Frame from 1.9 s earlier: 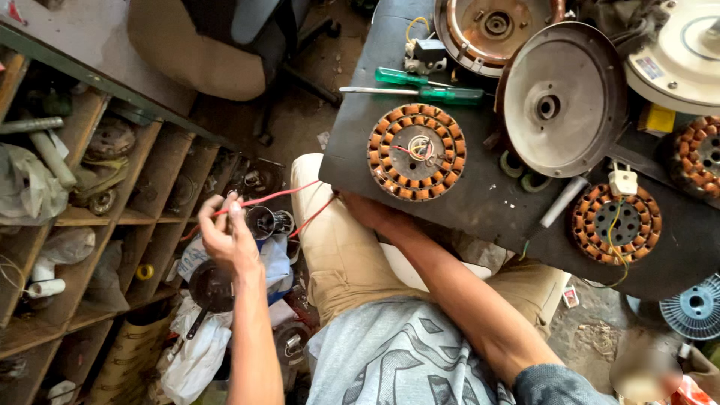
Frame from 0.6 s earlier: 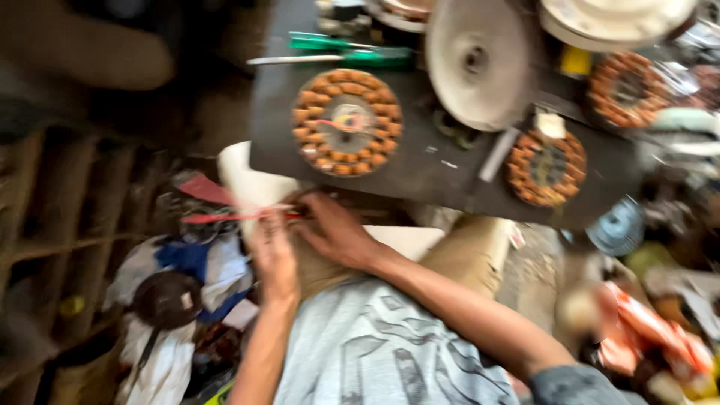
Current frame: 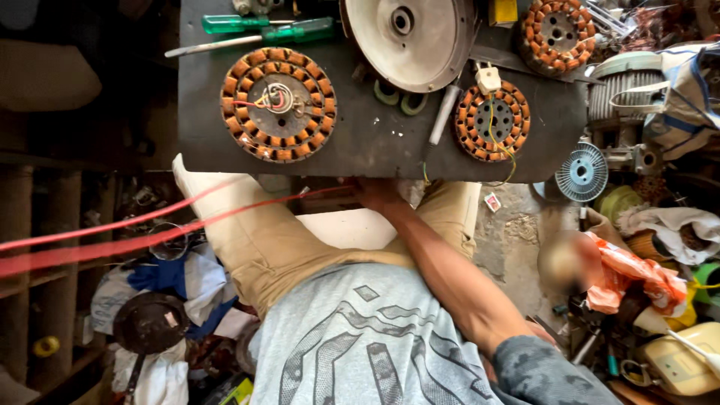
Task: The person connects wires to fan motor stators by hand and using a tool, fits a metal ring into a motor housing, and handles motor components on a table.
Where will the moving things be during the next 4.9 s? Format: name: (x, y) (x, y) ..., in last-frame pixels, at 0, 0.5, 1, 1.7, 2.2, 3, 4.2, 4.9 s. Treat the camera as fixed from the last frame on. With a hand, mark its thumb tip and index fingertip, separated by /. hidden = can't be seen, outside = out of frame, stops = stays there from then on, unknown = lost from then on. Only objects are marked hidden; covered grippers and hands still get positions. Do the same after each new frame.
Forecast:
red twin test lead wire: (186, 228) (265, 227) (275, 214) (106, 235) (200, 269) (306, 261) (262, 194) (183, 178)
left hand: (251, 243)/(242, 219) (308, 237)/(310, 203) (265, 239)/(261, 221) (170, 228)/(155, 215) (149, 220)/(138, 216) (206, 180)/(195, 178) (189, 151)/(201, 136) (139, 154)/(165, 147)
right hand: (345, 185)/(347, 178) (302, 238)/(308, 225) (401, 223)/(398, 200) (349, 188)/(353, 182) (387, 171)/(391, 166) (385, 165)/(385, 158) (402, 158)/(397, 159) (415, 148)/(406, 144)

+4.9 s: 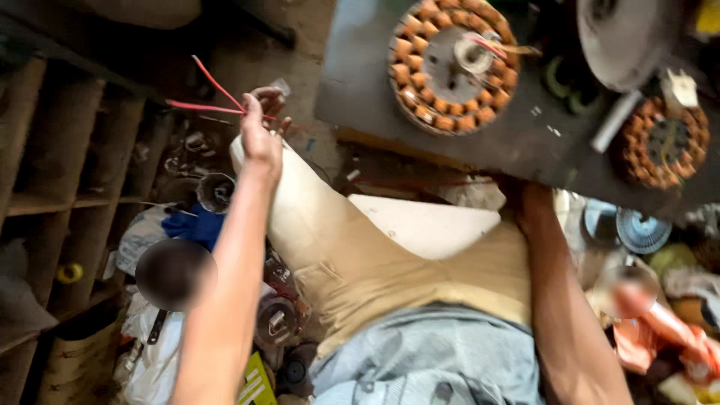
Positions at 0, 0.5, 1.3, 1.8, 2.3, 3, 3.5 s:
red twin test lead wire: (281, 133) (406, 180) (444, 209) (439, 190) (422, 159) (464, 233) (461, 229)
left hand: (251, 95)/(276, 96) (412, 169)/(423, 186) (469, 216)/(462, 221) (442, 187)/(434, 189) (382, 152)/(381, 162) (448, 210)/(429, 174) (460, 218)/(452, 215)
right hand: (525, 162)/(513, 156) (483, 179)/(479, 167) (488, 179)/(489, 171) (456, 189)/(458, 181) (514, 180)/(510, 167) (601, 231)/(580, 229) (558, 224)/(538, 225)

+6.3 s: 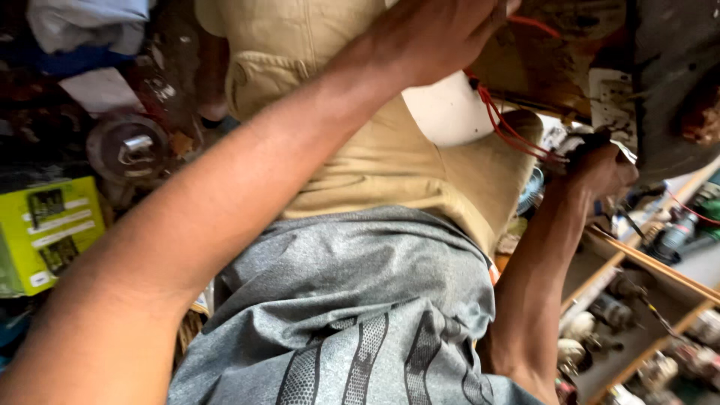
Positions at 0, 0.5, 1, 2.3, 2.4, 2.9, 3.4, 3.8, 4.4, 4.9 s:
red twin test lead wire: (486, 99) (540, 30) (599, 64) (715, 144) outside outside outside outside outside outside
right hand: (613, 135)/(609, 138) (629, 156)/(630, 164) (547, 89)/(527, 72) outside outside unknown

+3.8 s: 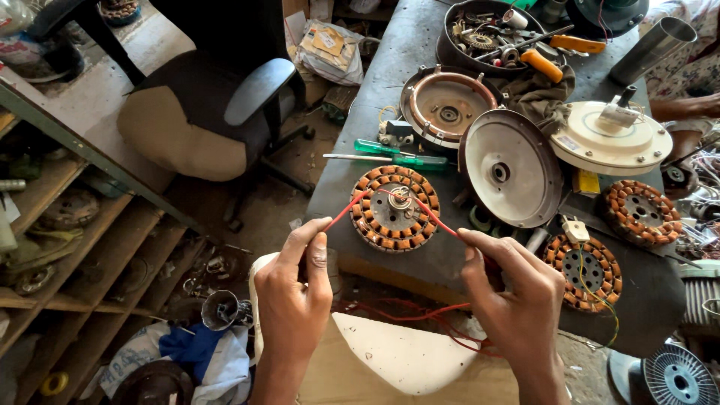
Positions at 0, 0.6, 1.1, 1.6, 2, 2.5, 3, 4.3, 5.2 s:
red twin test lead wire: (414, 316) (413, 309) (414, 303) (416, 303) (415, 304) (416, 304) (416, 304) (413, 301) (421, 303)
left hand: (321, 237)/(325, 222) (323, 240)/(327, 225) (324, 242)/(328, 227) (323, 244)/(329, 227) (325, 243)/(330, 227) (325, 243)/(330, 226) (322, 244)/(326, 229) (317, 274)/(320, 260) (376, 294)/(380, 278)
right hand: (470, 249)/(465, 231) (472, 246)/(468, 226) (482, 233)/(481, 213) (473, 228)/(472, 205) (468, 230)/(465, 208) stops

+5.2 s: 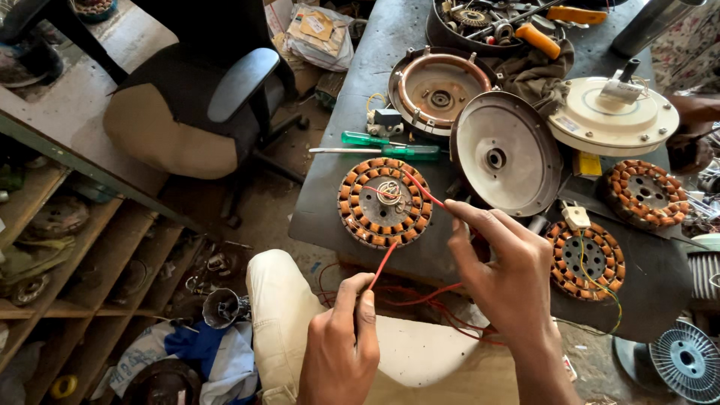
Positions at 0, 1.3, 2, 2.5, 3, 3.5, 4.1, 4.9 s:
left hand: (368, 293)/(372, 275) (397, 295)/(398, 277) (401, 292)/(401, 277) (395, 296)/(398, 276) (402, 291)/(402, 276) (398, 292)/(398, 278) (384, 302)/(388, 283) (364, 301)/(369, 286)

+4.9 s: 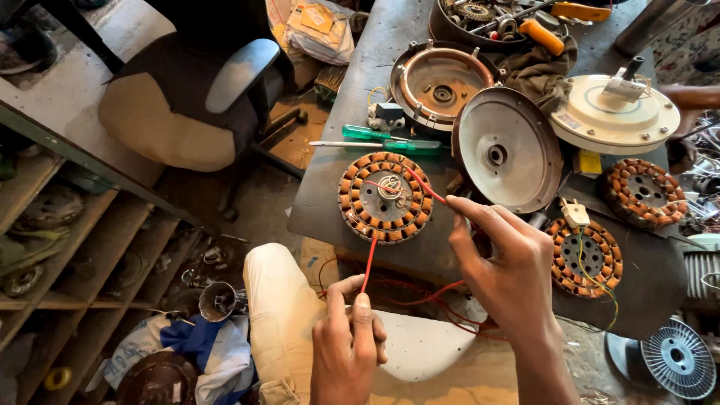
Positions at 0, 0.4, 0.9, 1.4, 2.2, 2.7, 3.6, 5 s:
left hand: (363, 296)/(368, 281) (346, 290)/(351, 272) (339, 289)/(344, 274) (319, 266)/(326, 250) (298, 232)/(299, 223) (297, 236)/(299, 226) (298, 227)/(300, 214) (336, 179)/(336, 169)

